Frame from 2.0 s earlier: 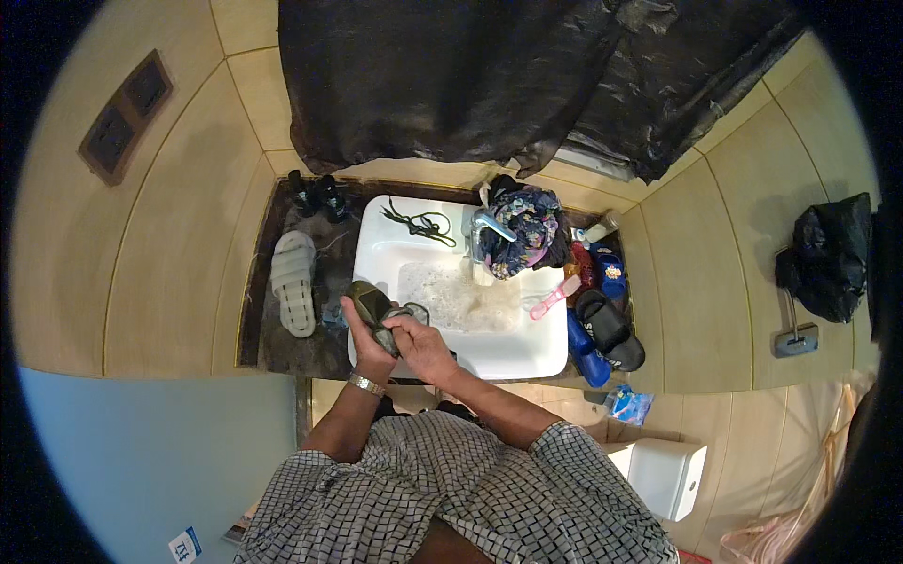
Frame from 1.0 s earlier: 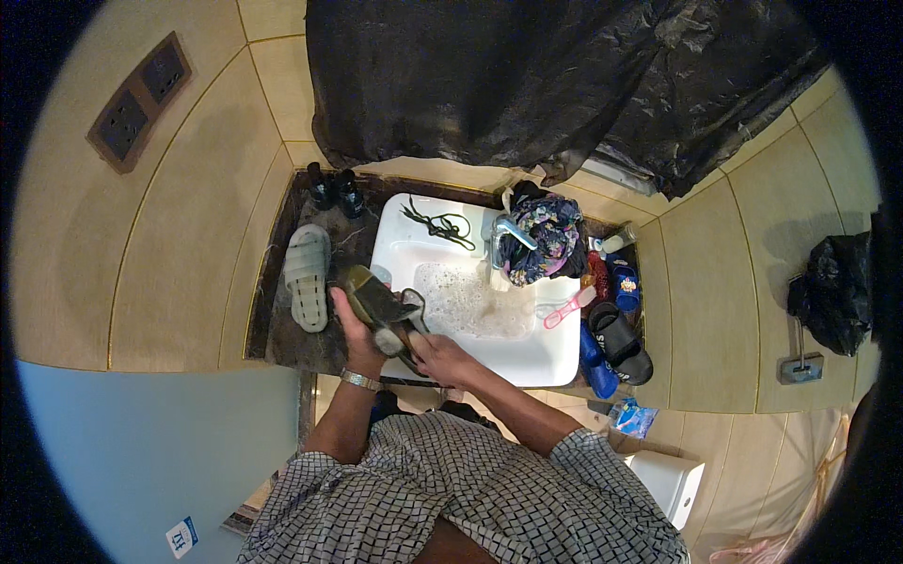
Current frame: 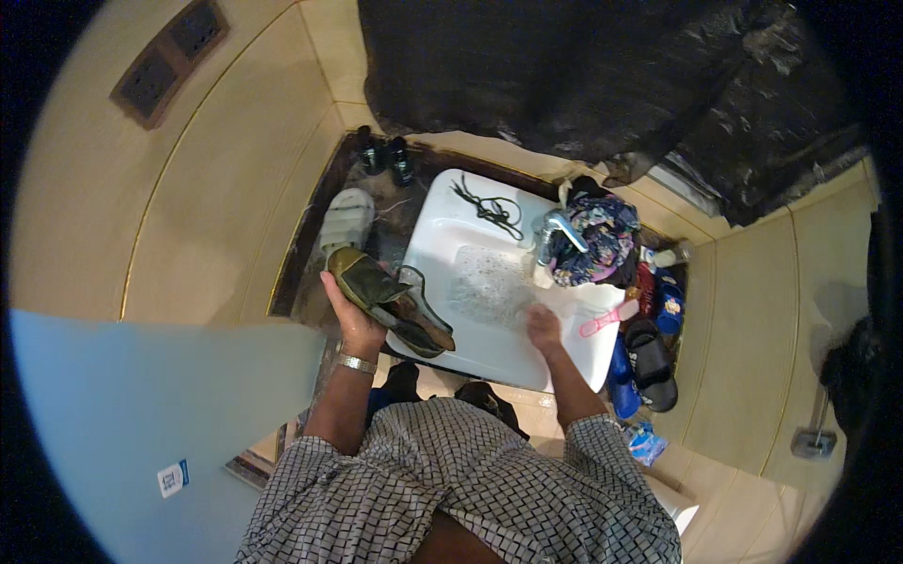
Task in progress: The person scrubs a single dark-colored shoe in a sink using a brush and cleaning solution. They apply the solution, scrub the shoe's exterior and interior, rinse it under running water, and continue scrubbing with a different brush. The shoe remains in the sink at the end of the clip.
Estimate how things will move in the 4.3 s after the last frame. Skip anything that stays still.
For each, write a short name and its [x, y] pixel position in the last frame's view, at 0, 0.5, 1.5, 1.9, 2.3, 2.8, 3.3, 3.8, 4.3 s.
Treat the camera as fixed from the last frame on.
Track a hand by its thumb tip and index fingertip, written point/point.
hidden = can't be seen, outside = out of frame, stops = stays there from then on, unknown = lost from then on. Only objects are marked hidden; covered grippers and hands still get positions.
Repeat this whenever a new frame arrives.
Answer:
dark green canvas shoe: [391, 302] [379, 315] [420, 306] [419, 303] [409, 294] [404, 295] [398, 297] [389, 287] [407, 292]
left hand: [319, 273]/[364, 257] [307, 288]/[349, 270] [376, 255]/[418, 258] [366, 259]/[408, 257] [355, 264]/[398, 259] [349, 268]/[392, 261] [338, 271]/[379, 259] [328, 264]/[368, 244] [360, 253]/[404, 251]
right hand: [520, 317]/[523, 308] [447, 298]/[450, 285] [446, 324]/[440, 301] [443, 326]/[442, 313] [422, 334]/[423, 313] [420, 329]/[419, 314] [404, 334]/[403, 308] [396, 316]/[395, 301] [421, 303]/[412, 289]

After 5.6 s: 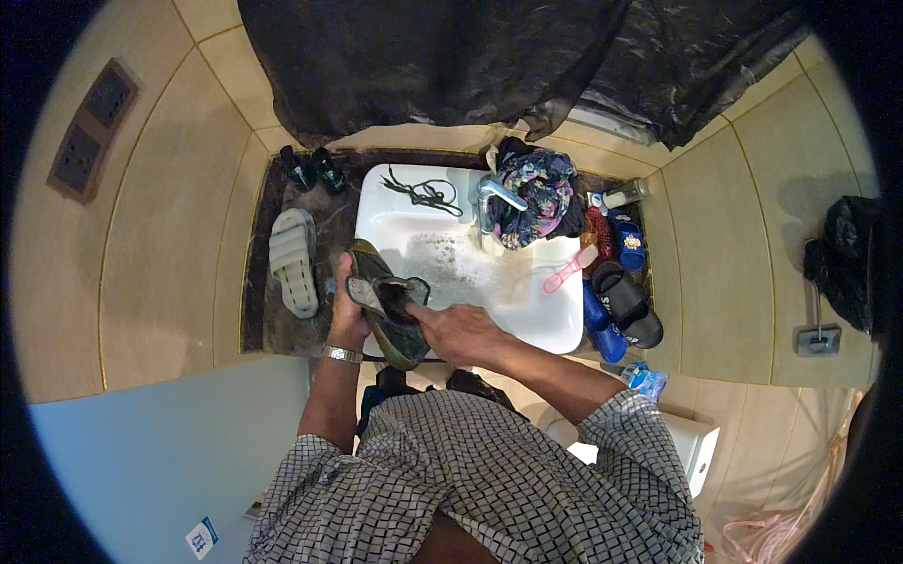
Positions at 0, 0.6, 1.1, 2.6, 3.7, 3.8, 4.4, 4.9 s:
dark green canvas shoe: [387, 303] [387, 302] [371, 302] [379, 291] [368, 292] stops
wooden brush with dark bristles: [399, 302] [390, 303] [381, 304] hidden [383, 315] [384, 314] [388, 307] [392, 302]
left hand: [344, 255]/[377, 257] [342, 256]/[383, 256] [325, 260]/[369, 254] [329, 263]/[370, 246] [318, 264]/[358, 247] [323, 264]/[364, 248] [322, 271]/[362, 252] [319, 271]/[358, 253]
right hand: [429, 325]/[416, 304] [405, 304]/[403, 290] [403, 326]/[394, 306] [395, 305]/[384, 284] [405, 334]/[394, 313] [393, 324]/[387, 306] [401, 311]/[393, 293] [405, 322]/[400, 307]

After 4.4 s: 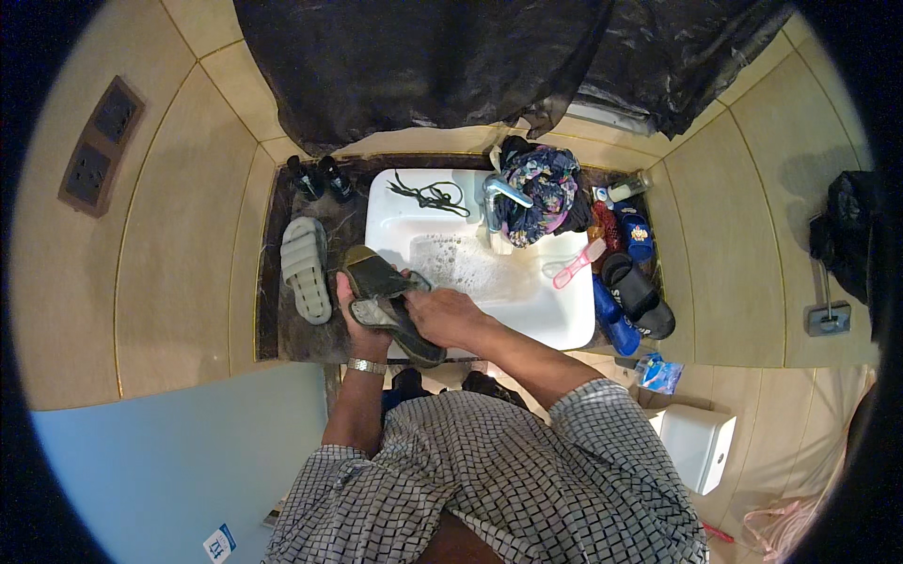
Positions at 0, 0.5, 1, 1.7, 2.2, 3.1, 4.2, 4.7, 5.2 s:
dark green canvas shoe: [388, 302] [383, 298] [381, 297] [391, 295] [393, 293] [372, 256] [417, 328] [414, 312] [421, 320]
wooden brush with dark bristles: [400, 308] [403, 303] [399, 311] hidden hidden [470, 268] [432, 230] [427, 291] [427, 277]
left hand: [333, 275]/[371, 256] [329, 276]/[368, 257] [332, 271]/[367, 254] [338, 272]/[374, 254] [343, 266]/[379, 248] [297, 227]/[349, 185] [379, 288]/[406, 277] [384, 276]/[400, 256] [392, 282]/[406, 262]
right hand: [412, 311]/[404, 294] [417, 322]/[411, 308] [419, 330]/[408, 311] [414, 311]/[409, 297] [424, 307]/[428, 299] [463, 297]/[465, 307] [438, 258]/[462, 252] [446, 318]/[434, 285] [444, 302]/[433, 278]

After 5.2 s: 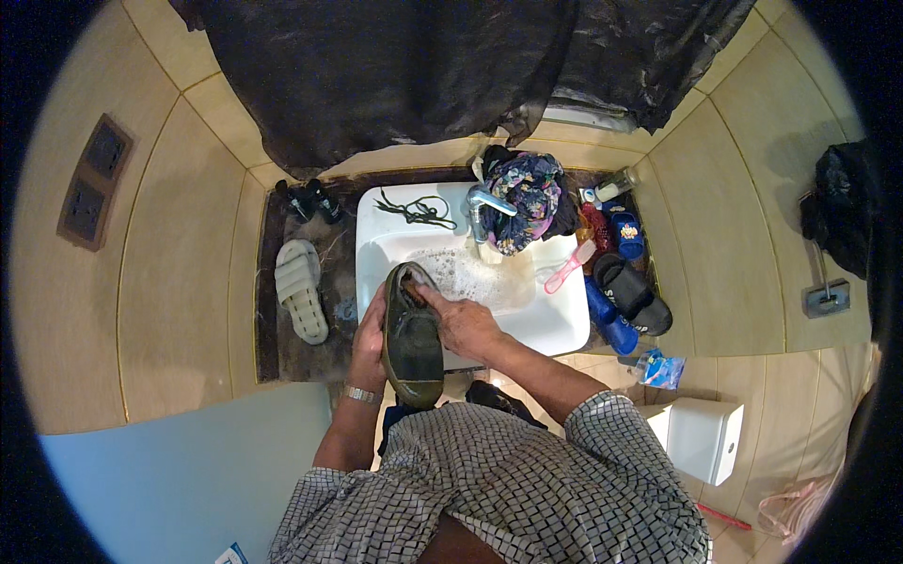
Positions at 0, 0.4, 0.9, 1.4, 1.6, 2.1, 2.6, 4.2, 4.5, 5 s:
dark green canvas shoe: [413, 334] [411, 336] [408, 333] [405, 331] [419, 334] [406, 330] [382, 312] [387, 324] [386, 329] [388, 334]
wooden brush with dark bristles: [416, 292] [413, 294] [421, 319] [418, 324] [422, 292] hidden hidden [397, 292] [405, 324] [398, 309]
left hand: [382, 299]/[395, 278] [382, 304]/[392, 282] [374, 303]/[392, 287] [371, 301]/[387, 286] [383, 305]/[391, 287] [372, 315]/[370, 297] [358, 311]/[351, 294] [354, 292]/[377, 286] [353, 298]/[376, 293] [358, 300]/[383, 295]
right hand: [435, 315]/[422, 292] [435, 320]/[422, 291] [440, 339]/[427, 310] [437, 339]/[426, 315] [425, 306]/[418, 293] [398, 319]/[395, 313] [391, 328]/[389, 317] [423, 331]/[408, 300] [428, 351]/[412, 324] [422, 335]/[409, 308]

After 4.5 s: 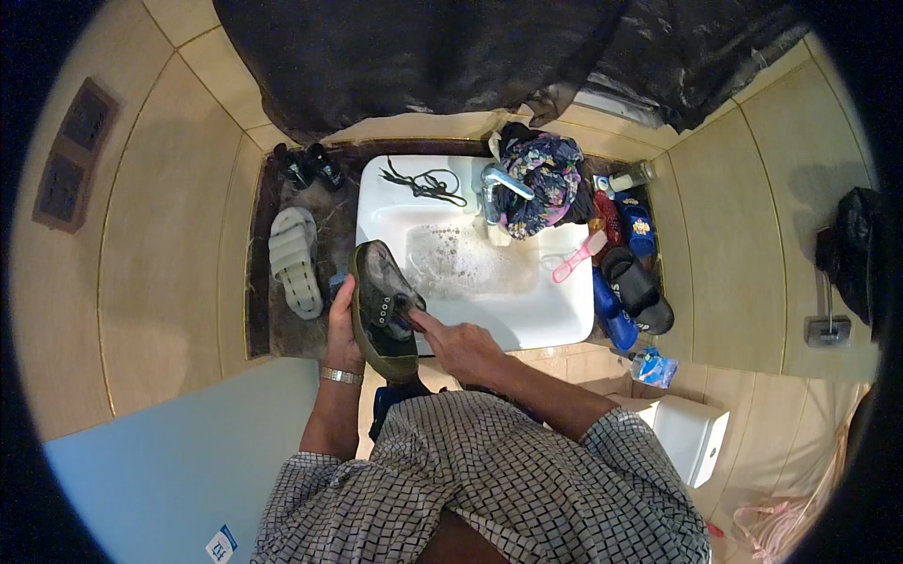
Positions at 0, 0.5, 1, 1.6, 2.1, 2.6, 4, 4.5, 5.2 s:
dark green canvas shoe: [387, 310] [389, 316] [391, 317] [367, 296] [377, 296] [365, 312] [388, 320] [404, 325] [401, 319]
wooden brush with dark bristles: [411, 312] [404, 295] [407, 283] [440, 306] [462, 301] [444, 289] [384, 204] stops
pink plastic brush: [580, 255] [580, 255] [580, 255] [580, 255] [580, 255] [580, 255] [580, 255] [571, 249] [531, 278]
left hand: [354, 276]/[379, 272] [359, 278]/[386, 274] [351, 277]/[380, 271] [323, 267]/[350, 256] [333, 263]/[361, 253] [320, 290]/[345, 275] [349, 290]/[373, 280] [368, 294]/[394, 283] [358, 293]/[383, 283]
right hand: [430, 336]/[415, 306] [425, 319]/[412, 289] [427, 316]/[411, 282] [453, 319]/[446, 296] [471, 311]/[462, 314] [449, 296]/[446, 306] [530, 277]/[544, 272] [545, 246]/[562, 256] [522, 301]/[528, 289]

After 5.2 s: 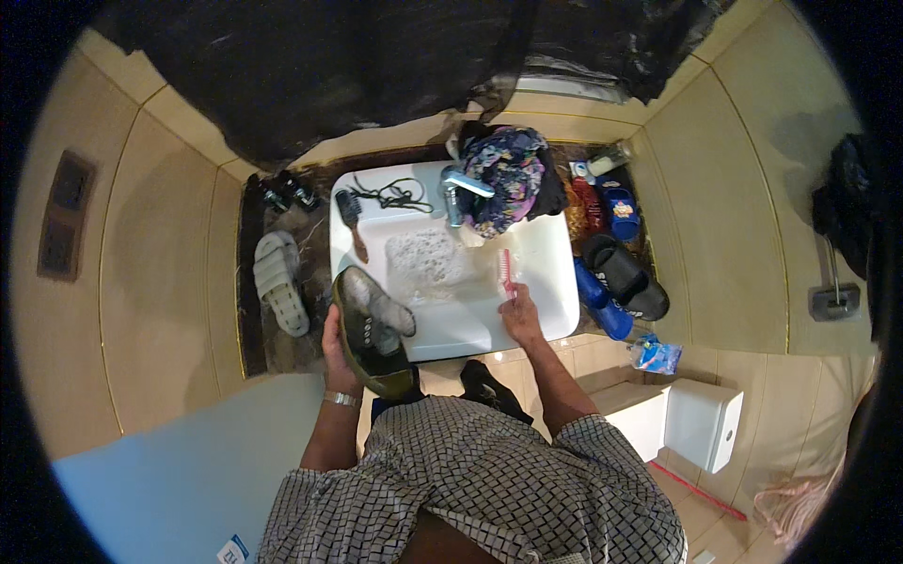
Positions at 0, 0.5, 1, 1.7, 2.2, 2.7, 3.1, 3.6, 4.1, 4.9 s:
dark green canvas shoe: [374, 330] [370, 320] [374, 318] [379, 318] [369, 310] [373, 316] [370, 315] [375, 317] [387, 321] [377, 318]
pink plastic brush: [506, 275] [414, 283] [390, 304] [381, 286] [377, 308] [389, 332] [385, 329] [389, 328] [378, 285] [383, 302]
left hand: [331, 310]/[354, 297] [331, 293]/[358, 281] [339, 286]/[367, 279] [339, 291]/[365, 279] [331, 289]/[361, 277] [330, 297]/[358, 284] [326, 295]/[357, 281] [335, 297]/[362, 284] [344, 294]/[372, 282] [335, 295]/[365, 282]
right hand: [503, 298]/[508, 285] [442, 311]/[428, 292] [415, 326]/[406, 301] [401, 317]/[389, 294] [399, 330]/[387, 301] [409, 344]/[384, 312] [405, 341]/[386, 310] [409, 344]/[388, 310] [401, 317]/[384, 287] [398, 330]/[383, 295]

